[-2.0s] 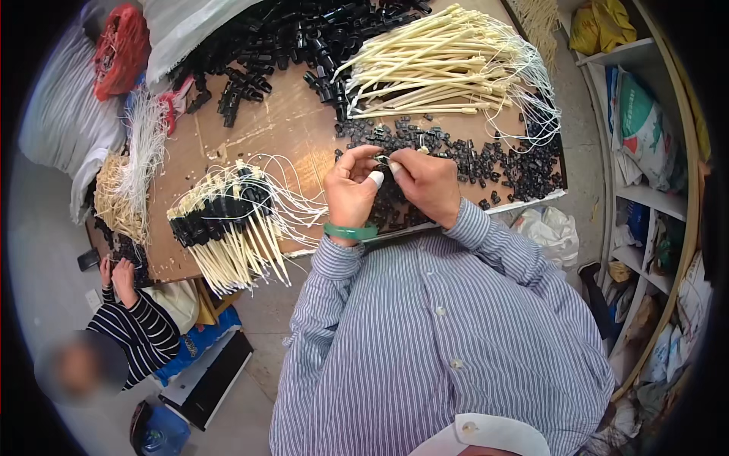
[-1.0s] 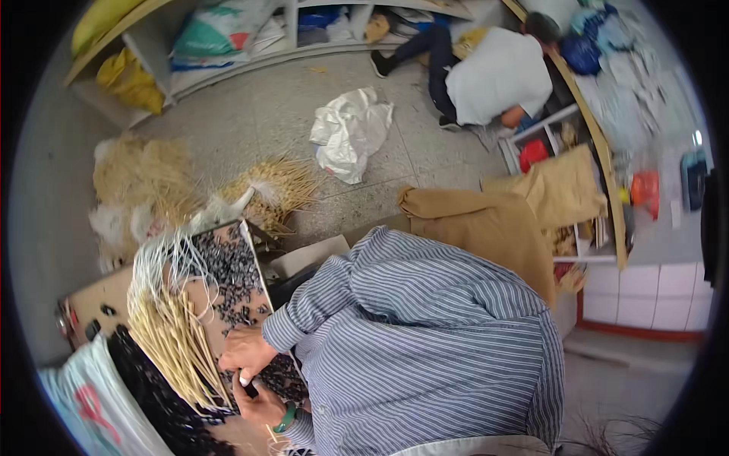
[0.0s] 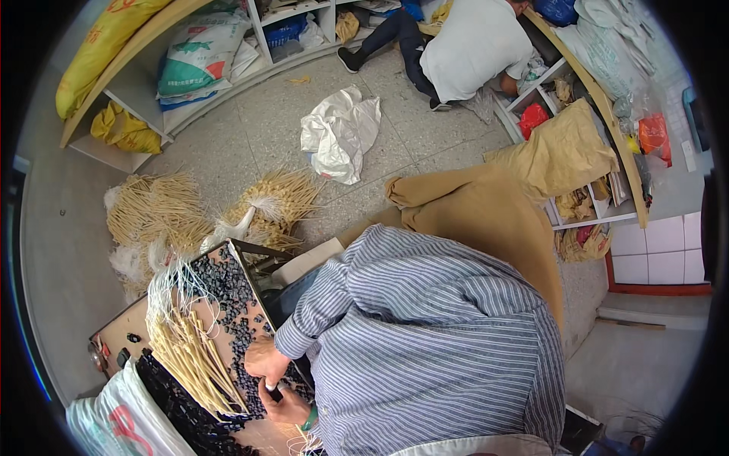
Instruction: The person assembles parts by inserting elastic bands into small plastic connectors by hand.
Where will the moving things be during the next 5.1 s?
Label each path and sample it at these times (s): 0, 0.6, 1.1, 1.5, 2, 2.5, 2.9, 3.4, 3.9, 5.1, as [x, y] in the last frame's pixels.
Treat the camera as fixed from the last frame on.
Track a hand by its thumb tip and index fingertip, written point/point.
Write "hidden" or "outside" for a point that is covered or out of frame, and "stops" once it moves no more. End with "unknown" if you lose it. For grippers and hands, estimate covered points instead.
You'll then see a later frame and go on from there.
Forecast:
cream corded tube with black connector: [275, 393] [276, 393] [279, 423] outside [322, 453] stops
black plastic connector: hidden hidden hidden hidden hidden [252, 423] [256, 418] [265, 426] [381, 385] hidden
pile of cream corded tubes: [191, 351] [191, 351] [191, 351] [191, 351] [191, 351] [191, 351] [191, 351] [191, 351] [191, 351] [208, 360]
left hand: [279, 384]/[259, 381] [279, 386]/[264, 383] [285, 416]/[273, 422] outside outside [268, 436]/[245, 436] [262, 424]/[245, 421] [266, 424]/[260, 428] [377, 388]/[373, 390] [265, 414]/[251, 410]
right hand: [276, 383]/[270, 368] [276, 383]/[270, 369] [234, 329]/[237, 327] outside outside outside outside outside outside [173, 358]/[174, 338]

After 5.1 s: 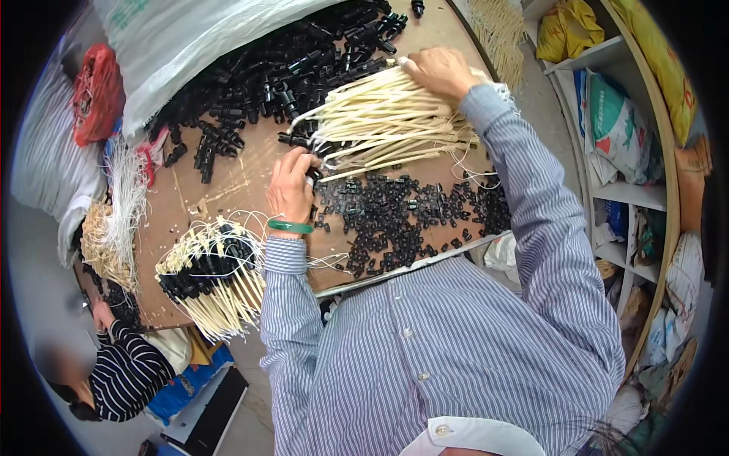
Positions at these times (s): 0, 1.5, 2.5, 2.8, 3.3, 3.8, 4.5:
black plastic connector: [312, 173] [384, 235] [345, 224] [350, 227] [357, 243] [368, 233] hidden
cream tube with white cord: hidden [309, 240] [366, 196] [389, 194] [400, 203] [343, 245] [311, 258]
pile of cream corded tubes: [393, 117] [402, 141] stops
left hand: [303, 178]/[313, 162] [375, 234]/[382, 211] [342, 233]/[348, 208] [346, 235]/[352, 206] [355, 233]/[350, 226] [298, 218]/[293, 199] [362, 228]/[367, 214]
right hand: [399, 64]/[416, 69] [386, 218]/[393, 212] [367, 219]/[366, 214] [365, 226]/[364, 218] [369, 230]/[364, 219] [379, 215]/[375, 211] [363, 213]/[362, 211]

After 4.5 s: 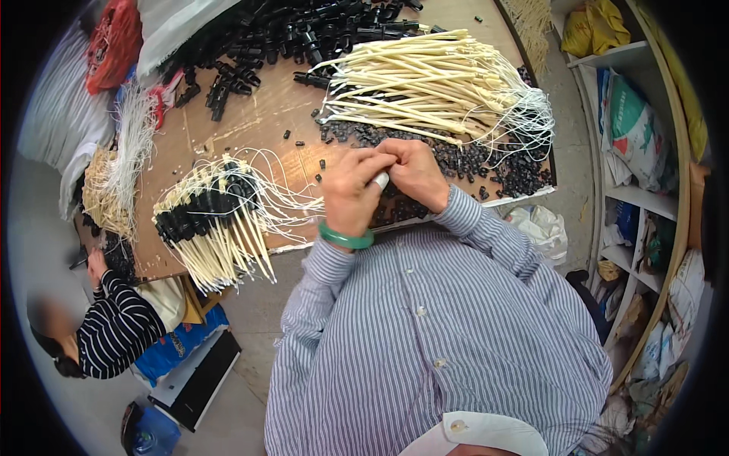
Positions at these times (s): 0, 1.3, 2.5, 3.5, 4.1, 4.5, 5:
black plastic connector: hidden [364, 165] [245, 197] stops
cream tube with white cord: [318, 203] [397, 142] [252, 240] stops
black plastic connector: [312, 80] [312, 80] [317, 86] [313, 153] [341, 159] [350, 165] [354, 173]
cream tube with white cord: hidden hidden [386, 124] [331, 127] [364, 137] [391, 135] [401, 146]
left hand: [375, 172]/[383, 156] [364, 178]/[371, 145] [311, 93]/[321, 72] [323, 158]/[323, 147] [340, 166]/[346, 144] [346, 172]/[356, 146] [344, 167]/[346, 165]
right hand: [378, 158]/[376, 158] [402, 169]/[385, 149] [434, 132]/[437, 128] [442, 132]/[444, 134] [379, 158]/[375, 151] [376, 160]/[376, 154] [367, 170]/[367, 159]

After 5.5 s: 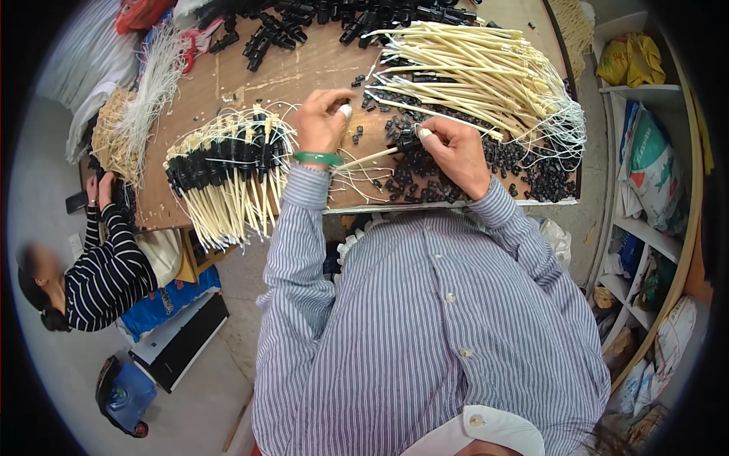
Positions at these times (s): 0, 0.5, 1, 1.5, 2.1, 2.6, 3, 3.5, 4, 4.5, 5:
black plastic connector: [410, 142] [407, 143] [403, 142] [408, 143] [263, 141] hidden hidden hidden hidden hidden hidden
cream tube with white cord: [374, 156] [453, 126] [389, 145] [326, 168] [260, 118] hidden hidden hidden hidden hidden hidden
black plastic connector: hidden hidden hidden hidden hidden hidden [304, 39] [347, 74] [377, 106] [339, 98] [395, 128]
cream tube with white cord: hidden hidden hidden hidden hidden hidden [408, 90] [424, 95] [421, 116] [420, 108] [418, 100]
left hand: [343, 111]/[349, 94] [398, 132]/[402, 121] [391, 129]/[392, 115] [395, 149]/[406, 127] [266, 141]/[248, 121] [349, 40]/[350, 33] [314, 45]/[313, 28] [346, 86]/[362, 60] [391, 114]/[401, 96] [347, 79]/[345, 80] [406, 141]/[412, 122]
right hand: [422, 134]/[421, 133] [417, 131]/[417, 128] [417, 139]/[410, 129] [415, 145]/[419, 137] [378, 195]/[367, 171] [454, 135]/[457, 134] [419, 90]/[429, 90] [432, 112]/[447, 126] [440, 111]/[451, 115] [461, 140]/[456, 120] [421, 154]/[434, 154]

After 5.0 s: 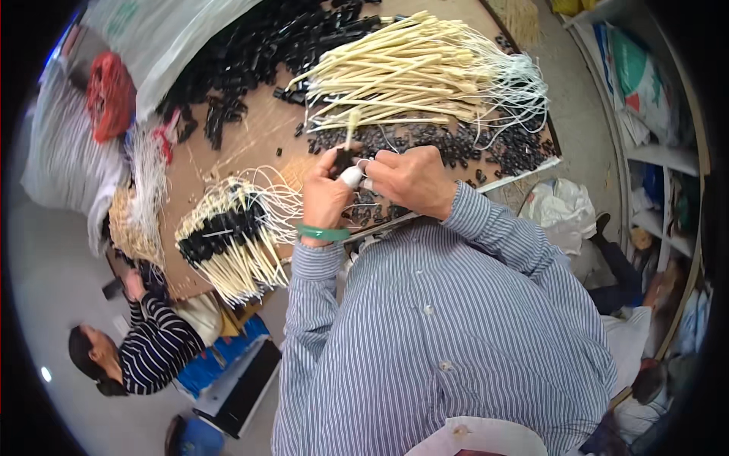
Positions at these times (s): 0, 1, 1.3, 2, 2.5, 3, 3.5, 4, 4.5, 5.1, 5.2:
black plastic connector: [343, 162] [361, 183] [365, 193] [368, 166] [370, 172] [368, 175] [354, 167] [351, 168] [356, 168] [367, 165] [359, 170]
cream tube with white cord: [351, 129] [400, 152] [385, 160] [355, 177] [305, 200] [306, 207] hidden hidden hidden [295, 186] [404, 148]
left hand: [357, 170]/[357, 149] [364, 189]/[372, 161] [354, 185]/[353, 177] [349, 157]/[344, 148] [355, 161]/[351, 136] [350, 164]/[350, 159] [351, 165]/[349, 156] [349, 164]/[350, 156] [358, 164]/[359, 158] [357, 176]/[360, 147] [358, 180]/[359, 155]
right hand: [370, 178]/[381, 174] [375, 182]/[368, 172] [367, 181]/[356, 168] [374, 153]/[377, 155] [365, 154]/[363, 158] [369, 163]/[372, 161] [371, 168]/[372, 159] [376, 167]/[372, 163] [387, 172]/[376, 168] [385, 160]/[377, 156] [390, 170]/[370, 155]

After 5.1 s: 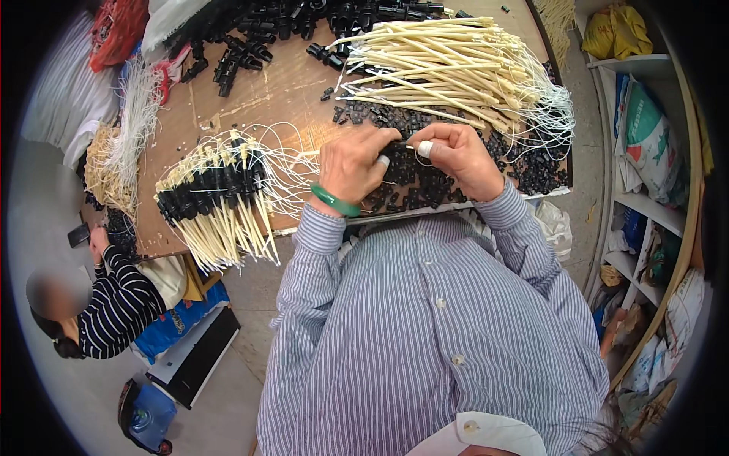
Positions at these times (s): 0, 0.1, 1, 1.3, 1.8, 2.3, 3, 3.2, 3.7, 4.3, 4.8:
black plastic connector: [394, 148] [382, 151] [329, 160] [234, 160] hidden hidden hidden hidden hidden hidden hidden
cream tube with white cord: [310, 154] [435, 140] [347, 144] [259, 213] hidden hidden hidden hidden hidden hidden hidden
black plastic connector: hidden hidden hidden hidden hidden [320, 99] [372, 132] [334, 114] [338, 119] [350, 129] [356, 138]
cream tube with white cord: hidden hidden hidden hidden hidden [362, 119] [399, 126] [379, 106] [360, 96] [366, 110] hidden
left hand: [380, 157]/[392, 128] [377, 162]/[385, 136] [325, 167]/[328, 150] [230, 169]/[203, 153] [296, 63]/[293, 57] [326, 102]/[331, 71] [383, 140]/[388, 108] [348, 115]/[339, 93] [355, 130]/[356, 120] [365, 140]/[367, 130] [379, 146]/[365, 123]
right hand: [416, 147]/[405, 141] [417, 159]/[399, 139] [374, 150]/[367, 132] [364, 191]/[358, 174] [423, 100]/[422, 98] [380, 134]/[390, 140] [410, 127]/[419, 123] [434, 120]/[440, 123] [381, 150]/[389, 145] [385, 159]/[389, 151] [395, 157]/[404, 155]

